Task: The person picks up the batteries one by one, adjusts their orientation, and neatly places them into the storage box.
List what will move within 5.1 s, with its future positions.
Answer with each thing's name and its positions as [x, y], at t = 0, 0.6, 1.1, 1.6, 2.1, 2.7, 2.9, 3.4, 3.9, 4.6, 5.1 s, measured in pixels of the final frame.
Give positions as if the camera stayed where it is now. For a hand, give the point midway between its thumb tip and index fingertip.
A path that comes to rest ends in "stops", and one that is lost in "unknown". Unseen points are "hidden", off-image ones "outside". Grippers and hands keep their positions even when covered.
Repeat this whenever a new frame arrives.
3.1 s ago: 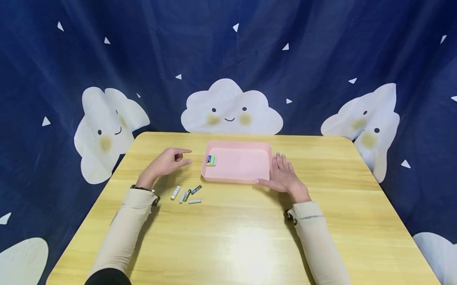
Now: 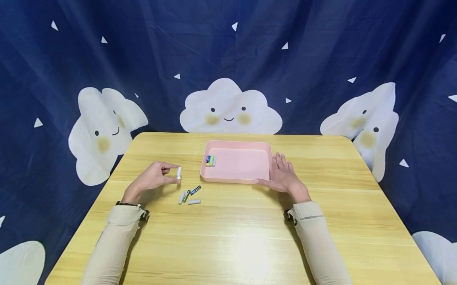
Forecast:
white AA battery: [179, 173] [184, 164] [190, 158] [198, 153] [207, 153] [214, 155] [215, 156] [218, 159] stops
left hand: [178, 175] [184, 165] [189, 159] [197, 154] [205, 154] [213, 157] [215, 158] stops

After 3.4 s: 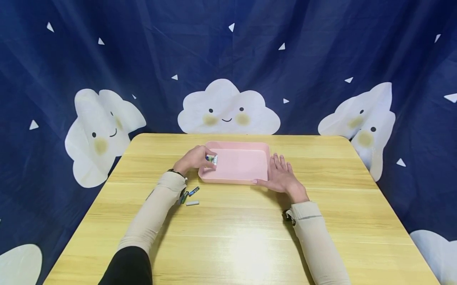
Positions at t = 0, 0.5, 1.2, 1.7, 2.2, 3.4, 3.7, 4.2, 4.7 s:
left hand: [215, 161] [214, 163] [215, 164] [214, 162] [201, 153] [179, 194] [180, 199] stops

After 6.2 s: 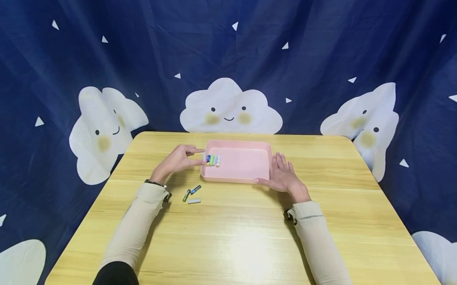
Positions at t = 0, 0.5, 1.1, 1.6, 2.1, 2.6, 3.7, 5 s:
light gray AAA battery: [204, 157] [211, 153] [219, 156] [221, 160] stops
left hand: [202, 157] [211, 154] [219, 158] [220, 162] [221, 162] [221, 162] [198, 154] [185, 197]

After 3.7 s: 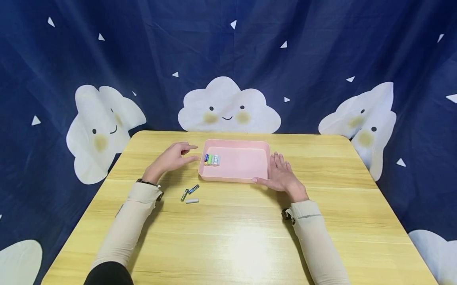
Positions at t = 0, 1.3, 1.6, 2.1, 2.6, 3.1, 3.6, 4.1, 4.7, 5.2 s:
green and black battery: [184, 195] [184, 194] [183, 193] [183, 183] [191, 166] [199, 157] [208, 152] [215, 153] [220, 156] [221, 159]
left hand: [196, 154] [183, 197] [182, 196] [182, 185] [191, 168] [198, 158] [207, 152] [213, 154] [219, 159] [220, 161]

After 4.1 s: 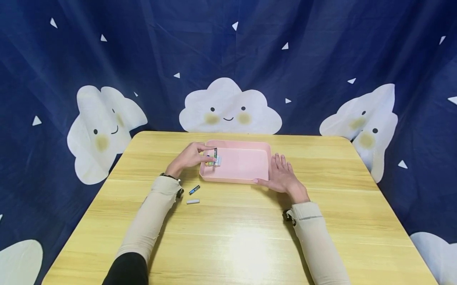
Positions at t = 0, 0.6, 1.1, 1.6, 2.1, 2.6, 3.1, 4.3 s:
green and black battery: [216, 154] [221, 157] [222, 160] stops
left hand: [214, 154] [220, 160] [221, 162] [221, 163] [221, 160] [210, 153] [197, 161] [193, 193]

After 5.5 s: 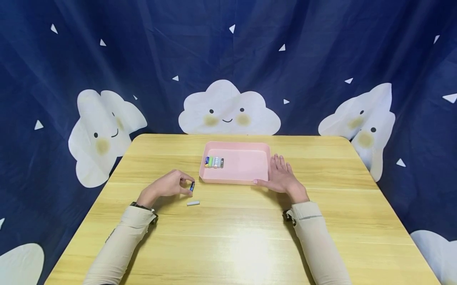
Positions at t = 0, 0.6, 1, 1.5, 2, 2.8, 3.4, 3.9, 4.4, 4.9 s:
blue and black battery: [192, 187] [197, 174] [202, 167] [211, 160] [217, 157] [225, 160] stops
left hand: [192, 189] [197, 176] [202, 169] [210, 162] [216, 159] [225, 163] [225, 165] [225, 166] [218, 156] [199, 159]

